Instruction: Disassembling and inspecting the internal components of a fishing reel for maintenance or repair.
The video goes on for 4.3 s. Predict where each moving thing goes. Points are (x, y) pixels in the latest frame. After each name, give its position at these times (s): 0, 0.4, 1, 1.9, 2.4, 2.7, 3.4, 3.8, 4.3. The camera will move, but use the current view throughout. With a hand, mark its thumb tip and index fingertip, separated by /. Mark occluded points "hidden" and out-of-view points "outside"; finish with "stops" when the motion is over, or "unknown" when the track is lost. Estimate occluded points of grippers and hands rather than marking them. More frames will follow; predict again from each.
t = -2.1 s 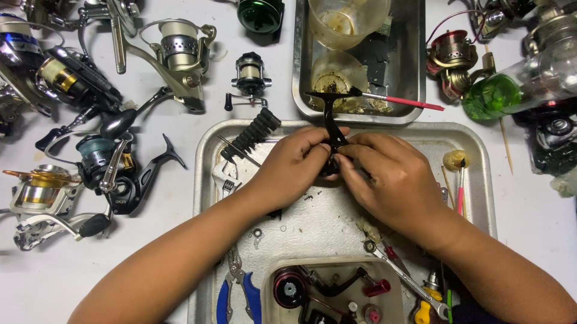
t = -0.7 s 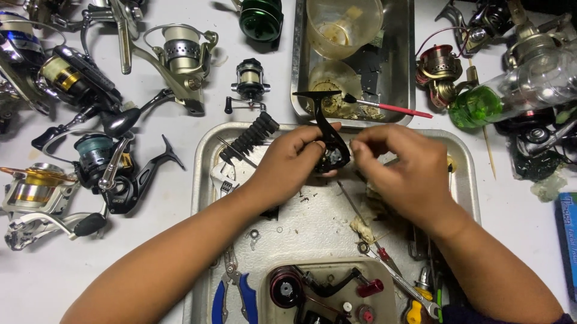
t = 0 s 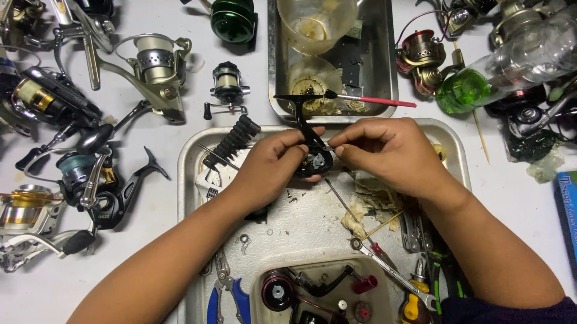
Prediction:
left hand: (306, 146)/(326, 137) (307, 146)/(325, 142) (308, 148)/(326, 142) (312, 155)/(326, 134) (310, 154)/(326, 132) (312, 155)/(326, 136) (314, 156)/(328, 137) (307, 152)/(329, 138) (310, 151)/(330, 136)
right hand: (337, 149)/(330, 143) (330, 153)/(324, 145) (328, 154)/(319, 150) (322, 165)/(318, 154) (319, 165)/(315, 151) (312, 168)/(317, 151) (323, 167)/(320, 156) (320, 168)/(323, 160) (321, 169)/(321, 155)

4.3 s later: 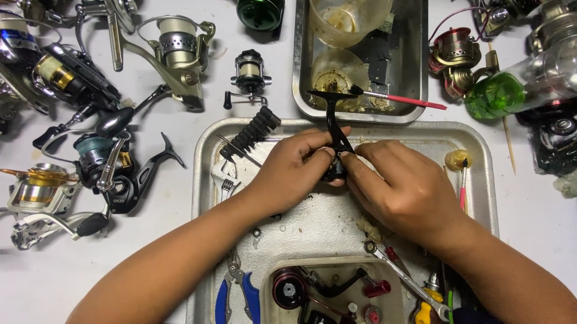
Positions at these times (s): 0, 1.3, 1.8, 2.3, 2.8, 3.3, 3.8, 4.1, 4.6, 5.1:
left hand: (335, 148)/(355, 134) (334, 154)/(355, 140) (335, 150)/(355, 139) (341, 159)/(355, 137) (340, 158)/(352, 142) (342, 160)/(353, 141) (343, 164)/(360, 145) (340, 167)/(357, 145) (334, 172)/(353, 150) (335, 171)/(354, 147)
right hand: (347, 168)/(347, 154) (350, 166)/(346, 157) (350, 167)/(350, 158) (359, 166)/(355, 152) (354, 169)/(350, 152) (354, 168)/(348, 154) (352, 169)/(354, 156) (349, 171)/(354, 159) (344, 173)/(354, 162) (343, 172)/(354, 158)

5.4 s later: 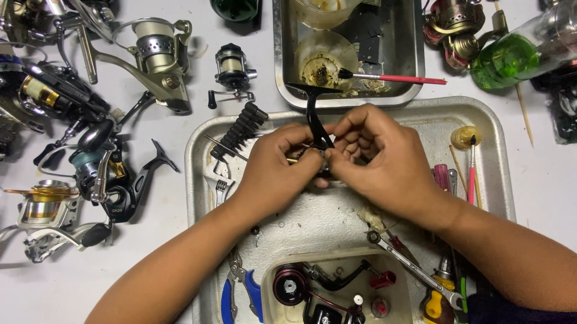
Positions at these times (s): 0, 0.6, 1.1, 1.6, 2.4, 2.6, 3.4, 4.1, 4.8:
black fishing reel body: (319, 139) (320, 138) (315, 130) (315, 130) (302, 118) (290, 118) (279, 126) (278, 125) (272, 127)
crumpled stained tissue: hidden (396, 198) (396, 198) (396, 198) (390, 195) (386, 195) (381, 184) (381, 196) hidden
left hand: (326, 152)/(339, 131) (328, 149)/(339, 126) (316, 140)/(331, 114) (304, 127)/(331, 110) (288, 115)/(314, 93) (274, 108)/(303, 88) (268, 121)/(295, 113) (267, 121)/(293, 117) (256, 117)/(285, 112)
right hand: (332, 160)/(337, 138) (346, 140)/(345, 129) (391, 119)/(391, 109) (420, 184)/(407, 185) (402, 195)/(398, 191) (408, 196)/(402, 184) (407, 195)/(391, 179) (401, 207)/(398, 195) (343, 181)/(371, 182)

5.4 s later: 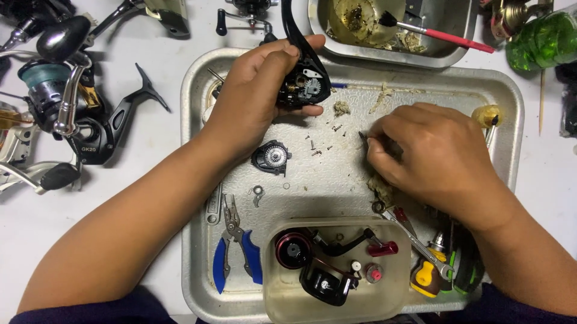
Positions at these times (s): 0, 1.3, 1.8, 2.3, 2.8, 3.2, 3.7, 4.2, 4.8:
black fishing reel body: (307, 70) (307, 70) (308, 67) (307, 68) (306, 69) (304, 67) (302, 65) (309, 66) (333, 94)
tiny metal screw: hidden hidden hidden hidden hidden hidden hidden (358, 131) (353, 109)
left hand: (293, 50)/(324, 47) (292, 49)/(322, 42) (295, 48)/(315, 60) (290, 48)/(321, 39) (290, 48)/(320, 40) (290, 47)/(318, 48) (290, 44)/(319, 46) (294, 47)/(326, 41) (322, 95)/(349, 74)
right hand: (374, 141)/(379, 136) (373, 135)/(374, 125) (368, 158)/(381, 155) (369, 160)/(389, 164) (374, 159)/(368, 138) (319, 141)/(317, 138) (320, 125)/(322, 132) (362, 131)/(365, 129) (362, 110)/(365, 103)

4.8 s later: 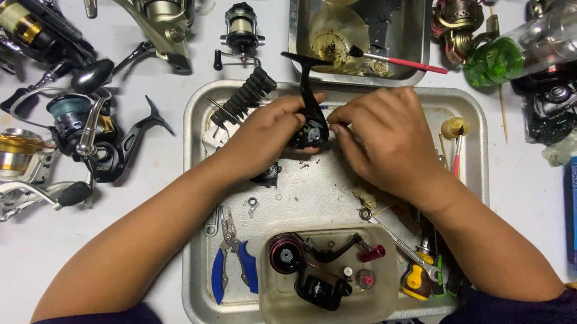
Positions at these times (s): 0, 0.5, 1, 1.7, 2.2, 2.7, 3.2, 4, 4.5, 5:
black fishing reel body: (312, 113) (314, 120) (314, 119) (315, 121) (310, 111) (302, 101) (327, 126) (286, 91) (280, 92) (284, 97)
tiny metal screw: (328, 124) hidden hidden (315, 129) hidden hidden hidden hidden hidden (333, 133)
left hand: (302, 114)/(325, 97) (307, 125)/(330, 108) (310, 124)/(332, 115) (310, 129)/(338, 114) (314, 125)/(323, 95) (294, 120)/(322, 80) (298, 121)/(333, 97) (278, 89)/(296, 62) (269, 88)/(288, 61) (276, 89)/(296, 70)
right hand: (336, 125)/(338, 119) (321, 120)/(325, 128) (321, 126)/(322, 126) (323, 131)/(324, 127) (346, 117)/(341, 105) (362, 127)/(351, 109) (368, 136)/(351, 112) (314, 149)/(319, 141) (305, 138)/(322, 144) (335, 135)/(338, 130)

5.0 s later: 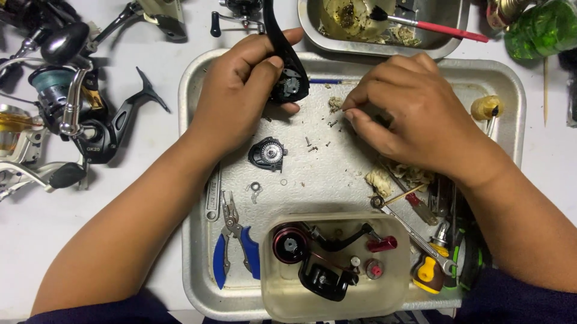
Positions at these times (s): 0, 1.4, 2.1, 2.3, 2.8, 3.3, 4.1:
black fishing reel body: (288, 68) (289, 70) (290, 72) (301, 81) (312, 94) stops
tiny metal screw: (344, 112) (353, 120) (359, 105) (358, 100) (315, 103) (311, 102) hidden
left hand: (278, 59)/(303, 35) (272, 55)/(303, 37) (276, 60)/(306, 41) (286, 75)/(315, 58) (304, 96)/(331, 70) (306, 98)/(331, 74) (312, 111)/(336, 82)
right hand: (347, 114)/(351, 109) (359, 122)/(359, 116) (363, 108)/(366, 106) (364, 102)/(370, 98) (320, 104)/(323, 99) (317, 102)/(320, 99) (311, 111)/(314, 104)

